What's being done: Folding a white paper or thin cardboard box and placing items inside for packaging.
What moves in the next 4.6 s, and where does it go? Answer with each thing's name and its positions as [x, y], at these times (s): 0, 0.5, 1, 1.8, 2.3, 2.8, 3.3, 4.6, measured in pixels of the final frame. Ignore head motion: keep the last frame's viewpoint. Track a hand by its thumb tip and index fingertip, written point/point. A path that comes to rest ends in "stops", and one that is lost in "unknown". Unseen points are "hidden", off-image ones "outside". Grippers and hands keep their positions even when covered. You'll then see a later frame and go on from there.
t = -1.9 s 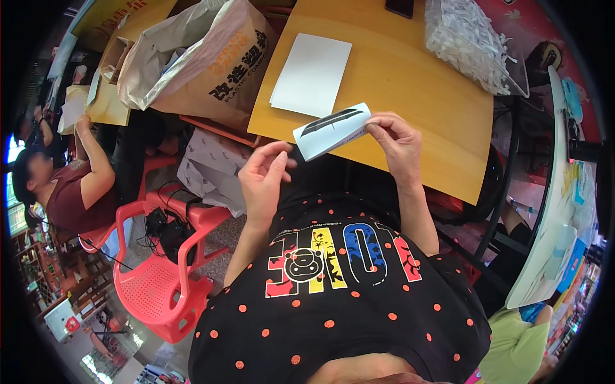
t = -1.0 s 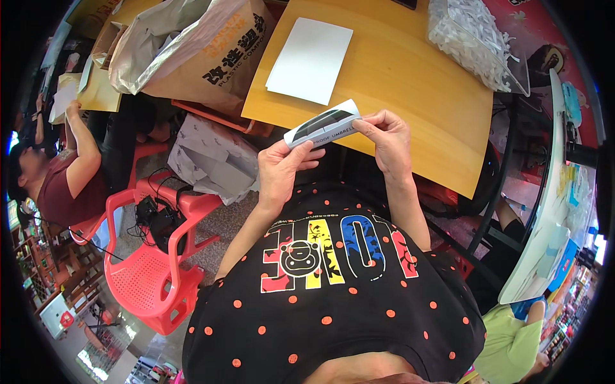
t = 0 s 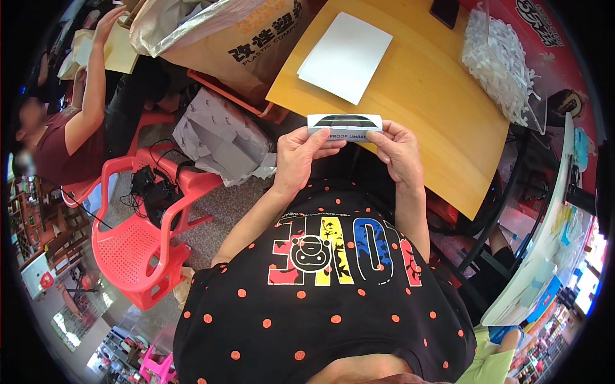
umbrella-printed white card sleeve: [345, 128] [345, 128] [337, 119] [344, 108] [342, 108] [341, 108] [341, 112] [336, 111]
white adhesive backing strip: hidden hidden hidden hidden hidden hidden [364, 118] [538, 66]
left hand: [323, 128]/[334, 126] [334, 133]/[341, 129] [328, 129]/[335, 122] [344, 126]/[347, 111] [340, 125]/[343, 112] [339, 125]/[341, 111] [338, 130]/[338, 117] [328, 126]/[334, 115]
right hand: [373, 132]/[369, 127] [371, 130]/[368, 126] [374, 131]/[379, 120] [378, 130]/[383, 125] [375, 124]/[380, 120] [376, 119]/[380, 116] [384, 119]/[380, 118] [541, 95]/[536, 93]

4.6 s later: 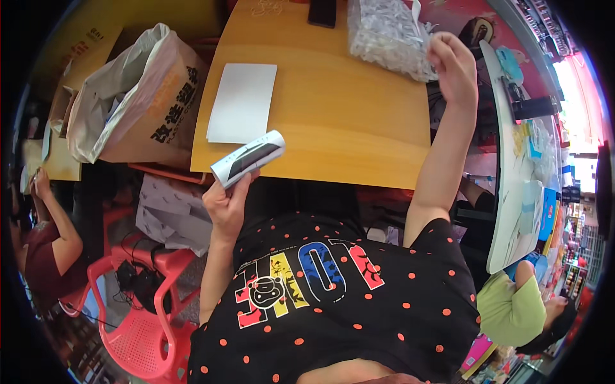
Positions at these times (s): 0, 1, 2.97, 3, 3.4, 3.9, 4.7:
umbrella-printed white card sleeve: [248, 158] [256, 147] [200, 130] [176, 119] [114, 96] hidden hidden
umbrella-printed white card sleeve: [243, 103] [243, 103] [243, 103] [243, 103] [243, 103] [241, 104] [243, 174]
left hand: [244, 175]/[246, 163] [240, 158]/[251, 151] [170, 153]/[172, 164] [151, 146]/[153, 158] [128, 140]/[132, 132] [269, 201]/[251, 177] [230, 168]/[228, 144]
right hand: [432, 43]/[428, 44] [294, 142]/[298, 139] [325, 126]/[307, 128] [328, 122]/[311, 123] [304, 139]/[295, 137] [271, 140]/[266, 128] [296, 186]/[292, 180]

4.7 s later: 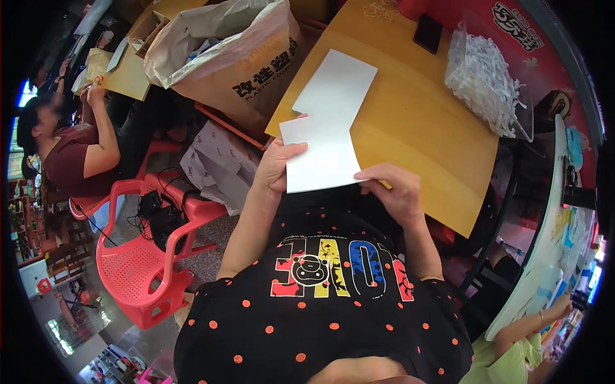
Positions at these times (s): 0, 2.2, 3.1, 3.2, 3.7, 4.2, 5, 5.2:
umbrella-printed white card sleeve: [320, 154] [337, 148] [341, 147] [343, 147] stops
left hand: [307, 144]/[311, 122] [316, 156]/[327, 153] [323, 149]/[335, 150] [323, 149]/[335, 150] [329, 150]/[336, 148] [328, 153]/[334, 147] [331, 156]/[334, 146] [331, 158]/[333, 147]
right hand: [364, 184]/[363, 178] [368, 151]/[370, 150] [363, 154]/[361, 148] [363, 152]/[360, 146] [363, 151]/[360, 145] [369, 160]/[374, 157] stops

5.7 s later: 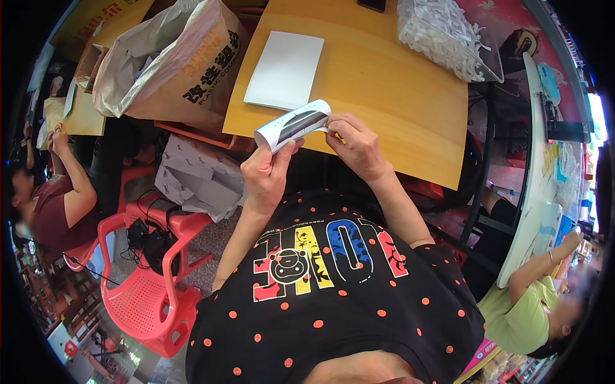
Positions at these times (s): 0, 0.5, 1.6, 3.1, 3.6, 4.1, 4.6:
white adhesive backing strip: hidden hidden [318, 133] [478, 18] hidden hidden hidden
left hand: [292, 143]/[292, 129] [293, 144]/[293, 131] [289, 148]/[289, 138] [281, 139]/[288, 132] [267, 125]/[278, 121] [273, 124]/[284, 123] [276, 134]/[289, 130]
right hand: [330, 131]/[334, 130] [330, 132]/[336, 132] [329, 131]/[333, 135] [496, 28]/[486, 22] [406, 67]/[406, 63] [333, 129]/[338, 120] [338, 123]/[338, 123]

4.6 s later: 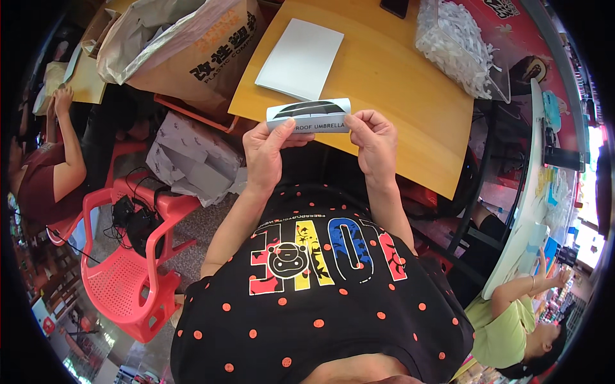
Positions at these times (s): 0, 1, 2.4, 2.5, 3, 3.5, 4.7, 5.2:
umbrella-printed white card sleeve: [308, 116] [323, 119] [153, 40] [130, 12] hidden hidden hidden hidden
umbrella-printed white card sleeve: [301, 59] [301, 59] [301, 59] [301, 59] [301, 59] [302, 59] [311, 130] [319, 120]
left hand: [288, 120]/[300, 118] [296, 123]/[309, 122] [126, 70]/[136, 58] [115, 35]/[127, 27] [241, 99]/[243, 91] [260, 124]/[266, 120] [287, 140]/[307, 138] [286, 136]/[293, 128]
right hand: [351, 118]/[350, 118] [351, 119]/[338, 123] [499, 63]/[506, 57] [472, 61]/[476, 53] [315, 103]/[321, 71] [323, 107]/[317, 97] [350, 118]/[343, 119] [359, 117]/[357, 112]

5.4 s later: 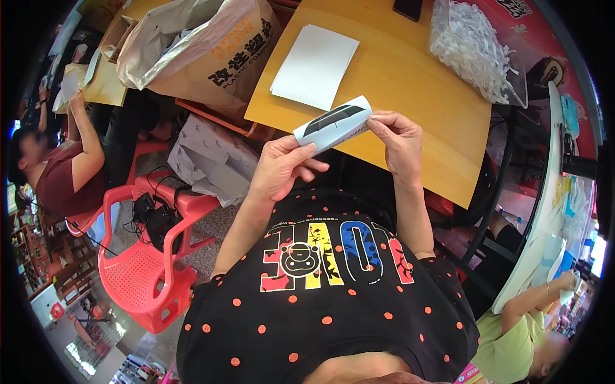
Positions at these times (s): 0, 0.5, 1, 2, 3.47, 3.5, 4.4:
left hand: [311, 148]/[320, 138] [314, 138]/[319, 132] [307, 135]/[319, 129] [319, 143]/[327, 134] [319, 141]/[324, 131] [320, 140]/[324, 130] [326, 134]/[326, 119]
right hand: [371, 122]/[371, 117] [367, 120]/[369, 115] [363, 127]/[362, 121] [358, 129]/[353, 128] [360, 141]/[362, 137] [360, 140]/[362, 137] [361, 126]/[363, 122]

